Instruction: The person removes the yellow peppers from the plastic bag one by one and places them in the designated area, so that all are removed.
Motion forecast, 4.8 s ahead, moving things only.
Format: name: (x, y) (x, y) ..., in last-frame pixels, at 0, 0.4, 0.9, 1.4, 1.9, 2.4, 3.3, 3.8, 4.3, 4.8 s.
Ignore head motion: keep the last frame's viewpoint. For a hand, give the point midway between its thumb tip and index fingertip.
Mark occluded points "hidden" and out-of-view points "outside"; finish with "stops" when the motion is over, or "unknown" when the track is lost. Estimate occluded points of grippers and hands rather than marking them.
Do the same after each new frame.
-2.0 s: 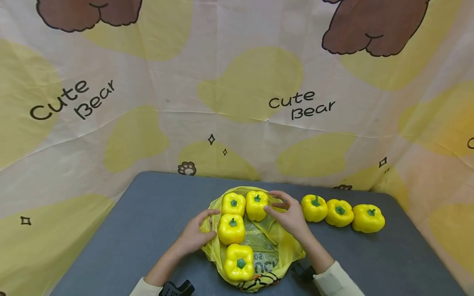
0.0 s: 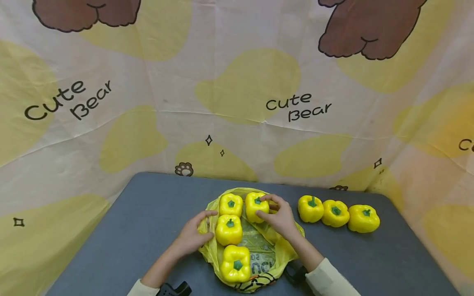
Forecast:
yellow bell pepper: (257, 207) (264, 209) (281, 211) (306, 213) (316, 225) (315, 227) stops
right hand: (256, 207) (263, 209) (282, 212) (308, 213) (318, 221) (317, 223) (316, 224) (319, 221) (321, 218) (297, 225)

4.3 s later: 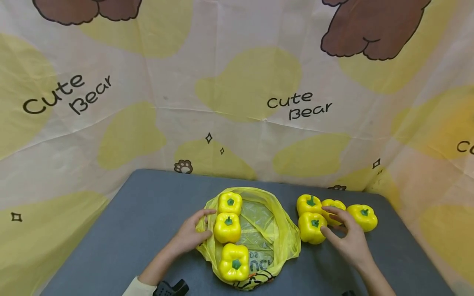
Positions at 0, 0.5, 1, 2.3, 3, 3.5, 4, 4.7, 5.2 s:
yellow bell pepper: (234, 262) (234, 262) (234, 262) (234, 263) (235, 262) (241, 255) (251, 246) (280, 232) (302, 228)
right hand: (319, 217) (296, 223) (266, 238) (228, 261) (228, 262) (237, 251) (249, 243) (278, 229) (300, 224)

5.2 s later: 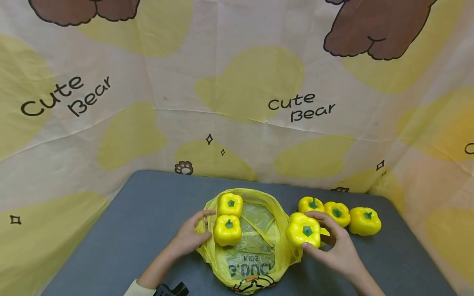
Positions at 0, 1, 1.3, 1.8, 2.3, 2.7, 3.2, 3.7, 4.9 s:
yellow bell pepper: (304, 231) (350, 233) (351, 236) (348, 239) (346, 241) stops
right hand: (302, 229) (351, 227) (353, 229) (351, 232) (348, 234) (344, 235) (343, 235) (344, 233) (326, 223)

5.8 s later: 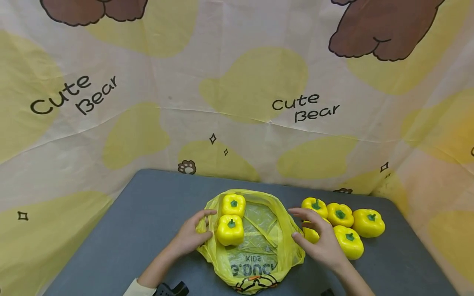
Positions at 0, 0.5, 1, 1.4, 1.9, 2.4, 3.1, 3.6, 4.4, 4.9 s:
yellow bell pepper: (230, 230) (230, 230) (230, 230) (230, 230) (230, 229) (229, 229) (235, 233) (242, 239) (272, 233) (302, 227)
right hand: (288, 221) (263, 220) (243, 222) (236, 223) (232, 224) (231, 224) (238, 227) (245, 231) (275, 226) (305, 220)

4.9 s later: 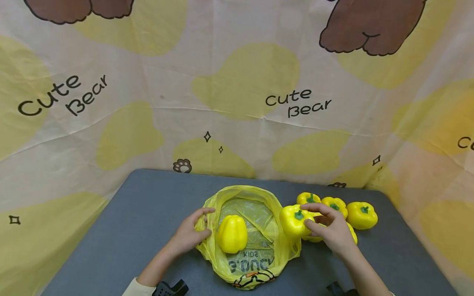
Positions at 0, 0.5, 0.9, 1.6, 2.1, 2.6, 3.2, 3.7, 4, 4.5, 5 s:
yellow bell pepper: (297, 222) (331, 215) (359, 218) (375, 226) (373, 233) (372, 238) stops
right hand: (300, 215) (337, 210) (367, 213) (382, 222) (381, 227) (380, 231) (375, 232) (374, 230) stops

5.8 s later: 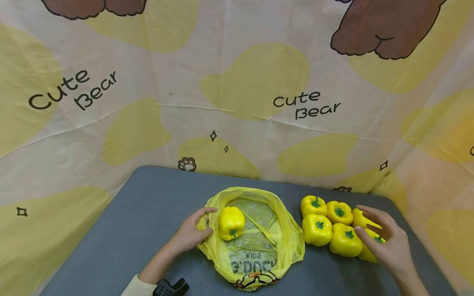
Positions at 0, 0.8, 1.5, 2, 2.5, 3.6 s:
right hand: (354, 217) (294, 212) (245, 221) (234, 226) (230, 227) (229, 227)

